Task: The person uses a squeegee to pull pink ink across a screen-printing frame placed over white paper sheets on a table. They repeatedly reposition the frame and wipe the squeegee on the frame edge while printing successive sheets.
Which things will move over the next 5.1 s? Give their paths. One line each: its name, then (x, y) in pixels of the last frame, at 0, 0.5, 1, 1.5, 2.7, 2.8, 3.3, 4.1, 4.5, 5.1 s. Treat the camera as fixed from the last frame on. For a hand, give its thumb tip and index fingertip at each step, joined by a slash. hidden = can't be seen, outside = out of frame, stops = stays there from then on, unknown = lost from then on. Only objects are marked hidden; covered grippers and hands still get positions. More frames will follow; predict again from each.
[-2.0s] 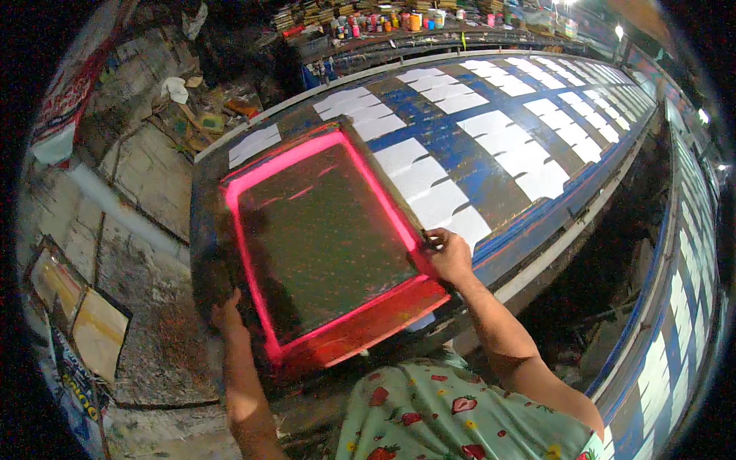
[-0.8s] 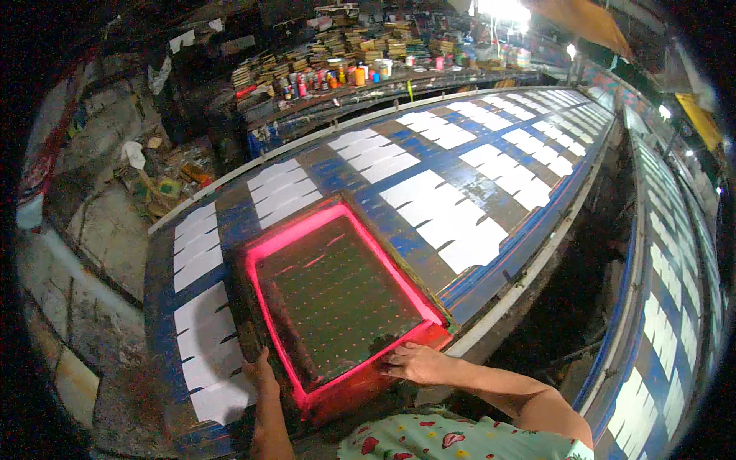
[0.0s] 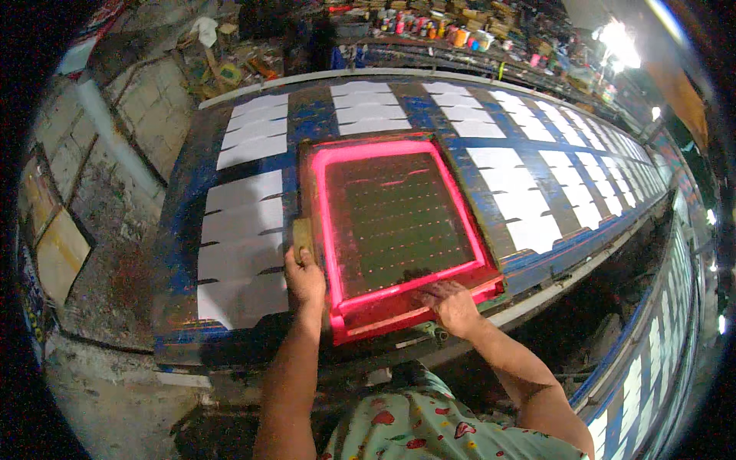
wooden screen-printing frame with pink ink: (393, 228) (390, 230) (390, 230) (390, 230) (390, 230) (390, 230) (388, 226) (392, 228) (412, 226) (497, 203)
ink-stained wooden squeegee: (420, 308) (395, 189) (383, 144) (395, 173) (496, 316) (496, 316) (492, 301) (426, 313) (485, 288) (559, 254)
left hand: (302, 250)/(292, 246) (292, 260)/(284, 262) (290, 267)/(284, 271) (287, 261)/(285, 259) (288, 242)/(279, 246) (283, 242)/(278, 252) (284, 241)/(277, 255) (306, 258)/(295, 254) (296, 253)/(287, 249) (418, 216)/(406, 215)
right hand: (429, 307)/(416, 294) (403, 201)/(395, 191) (387, 155)/(386, 148) (400, 182)/(386, 177) outside outside (492, 252)/(488, 238) (508, 234)/(492, 226) (514, 223)/(492, 216) (553, 206)/(543, 201)

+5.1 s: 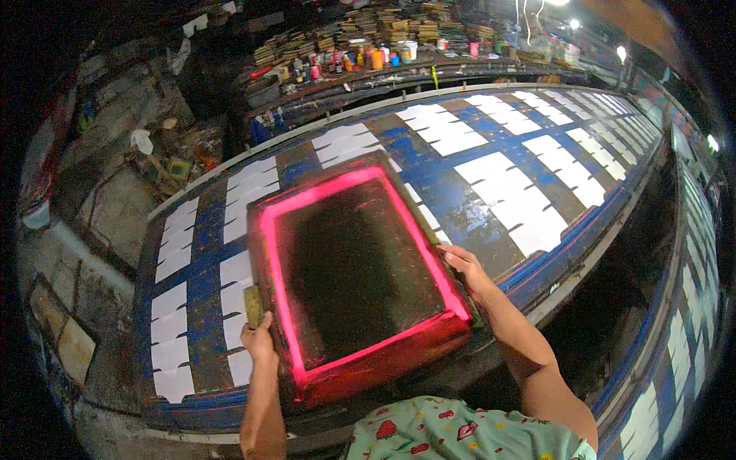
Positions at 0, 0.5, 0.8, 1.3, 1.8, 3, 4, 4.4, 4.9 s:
wooden screen-printing frame with pink ink: (359, 276) (404, 258) (403, 261) (401, 264) (395, 269) (395, 269) (395, 269) (399, 276) (409, 277)
ink-stained wooden squeegee: (388, 361) (458, 334) (463, 336) (442, 337) (454, 334) (374, 192) (448, 322) (447, 337) (451, 341)
left hand: (267, 313)/(261, 313) (319, 307)/(311, 309) (323, 307)/(313, 307) (334, 303)/(321, 312) (328, 301)/(314, 304) (313, 315)/(314, 318) (323, 298)/(311, 299) (335, 295)/(311, 299) (326, 303)/(310, 310)
right hand: (445, 256)/(437, 249) (499, 242)/(488, 237) (486, 278)/(480, 258) (463, 333)/(447, 325) (463, 331)/(449, 324) (377, 186)/(366, 186) (466, 319)/(445, 312) (456, 350)/(446, 333) (504, 315)/(497, 307)

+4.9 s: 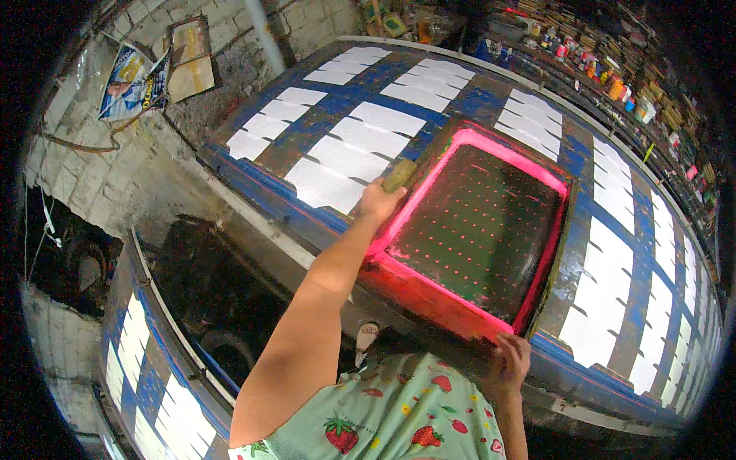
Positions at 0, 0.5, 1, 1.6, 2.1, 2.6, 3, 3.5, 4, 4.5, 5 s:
wooden screen-printing frame with pink ink: (475, 236) (474, 237) (480, 232) (540, 252) (576, 293) (586, 305) (582, 304) stops
ink-stained wooden squeegee: (439, 304) (433, 309) (432, 315) (501, 337) (549, 375) (560, 381) (575, 381) (577, 375) (591, 334) (610, 252) (612, 226)
left hand: (405, 191)/(389, 185) (401, 194)/(388, 190) (401, 196)/(393, 189) (449, 202)/(439, 193) (526, 261)/(518, 249) (532, 270)/(524, 260) (540, 270)/(530, 263) (545, 266)/(534, 254) (537, 266)/(530, 256) (524, 268)/(518, 262) (526, 271)/(519, 268)
right hand: (493, 349)/(498, 336) (528, 346)/(530, 338) (529, 344)/(526, 341) (579, 352)/(577, 345) (600, 379)/(598, 375) (605, 388)/(609, 381) (578, 397)/(582, 381) (584, 383)/(582, 371) (592, 343)/(592, 329) (612, 256)/(609, 248) (616, 231)/(612, 219)

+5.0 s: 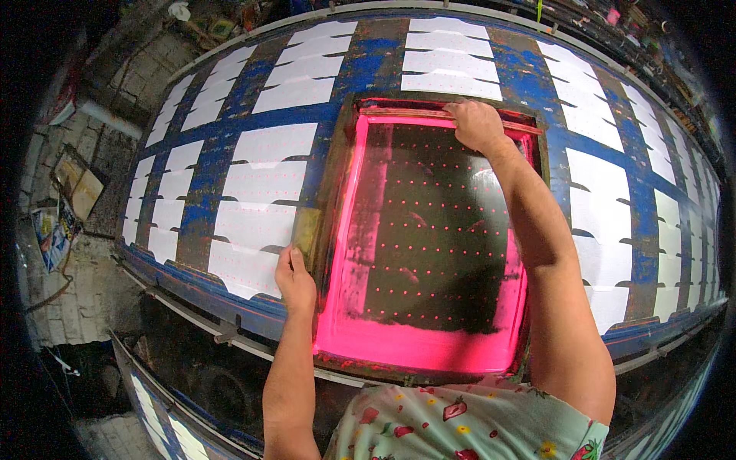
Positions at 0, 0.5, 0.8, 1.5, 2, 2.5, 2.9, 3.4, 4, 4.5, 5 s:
wooden screen-printing frame with pink ink: (431, 230) (431, 230) (431, 230) (431, 230) (431, 230) (437, 234) (435, 240) (468, 240) (568, 250) (585, 253) (584, 254)
ink-stained wooden squeegee: (451, 116) (448, 179) (443, 265) (424, 358) (438, 387) (415, 354) (417, 363) (448, 365) (561, 357) (577, 358) (591, 363)
left hand: (294, 249)/(298, 244) (297, 241)/(296, 234) (279, 245)/(281, 239) unknown
right hand: (460, 121)/(446, 108) (460, 184)/(452, 177) (453, 268)/(444, 256) (406, 369)/(420, 353) (465, 398)/(468, 384) (524, 344)/(525, 327) (529, 336)/(530, 324) (558, 336)/(555, 326) (621, 323)/(620, 318) (630, 328)/(630, 320) (600, 374)/(601, 363)

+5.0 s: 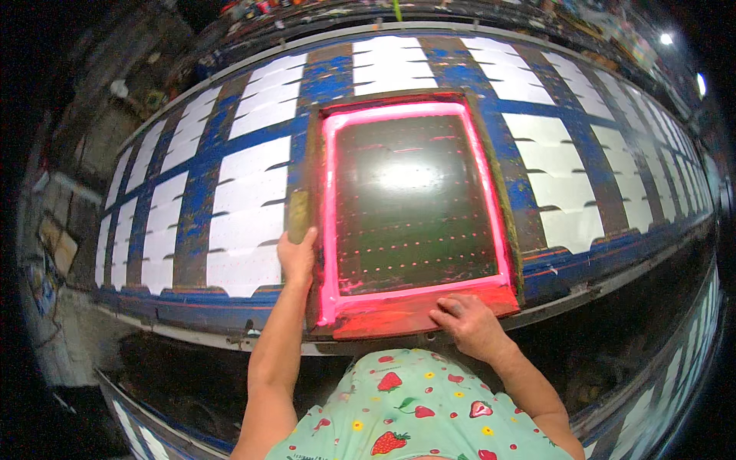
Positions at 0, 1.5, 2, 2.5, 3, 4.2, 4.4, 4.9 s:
ink-stained wooden squeegee: (423, 313) (405, 138) (397, 109) (405, 151) (425, 273) (417, 317) (421, 320) (428, 314)
left hand: (314, 229)/(305, 228) (302, 232)/(295, 225) (298, 238)/(293, 234) (298, 231)/(294, 229) (308, 220)/(295, 216) (300, 231)/(293, 235) (304, 233)/(298, 235) (302, 230)/(298, 227)
right hand: (452, 328)/(438, 312) (417, 143)/(402, 135) (407, 107)/(397, 104) (417, 152)/(408, 148) (430, 277)/(421, 268) (507, 265)/(508, 250) (504, 267)/(505, 252) (513, 264)/(514, 247)

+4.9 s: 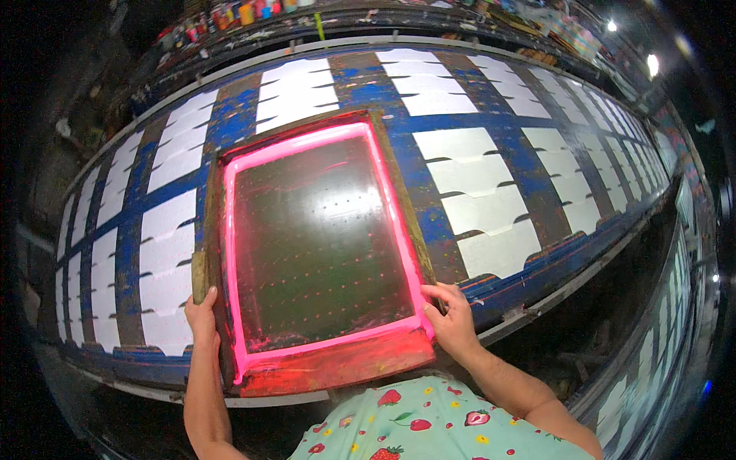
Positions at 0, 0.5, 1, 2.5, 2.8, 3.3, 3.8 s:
wooden screen-printing frame with pink ink: (319, 251) (410, 224) (477, 213) (477, 205) stops
ink-stained wooden squeegee: (339, 365) (440, 327) (510, 303) (515, 285) (498, 233) (458, 140) (451, 122)
left hand: (214, 287)/(211, 284) (292, 258)/(282, 255) (392, 246)/(378, 244) (411, 235)/(389, 228) (404, 239)/(386, 232) (399, 250)/(378, 244) (402, 252)/(381, 246)
right hand: (424, 306)/(425, 288) (504, 261)/(503, 248) (550, 246)/(549, 238) (534, 290)/(517, 276) (512, 237)/(498, 224) (466, 142)/(453, 135) (459, 122)/(445, 118)

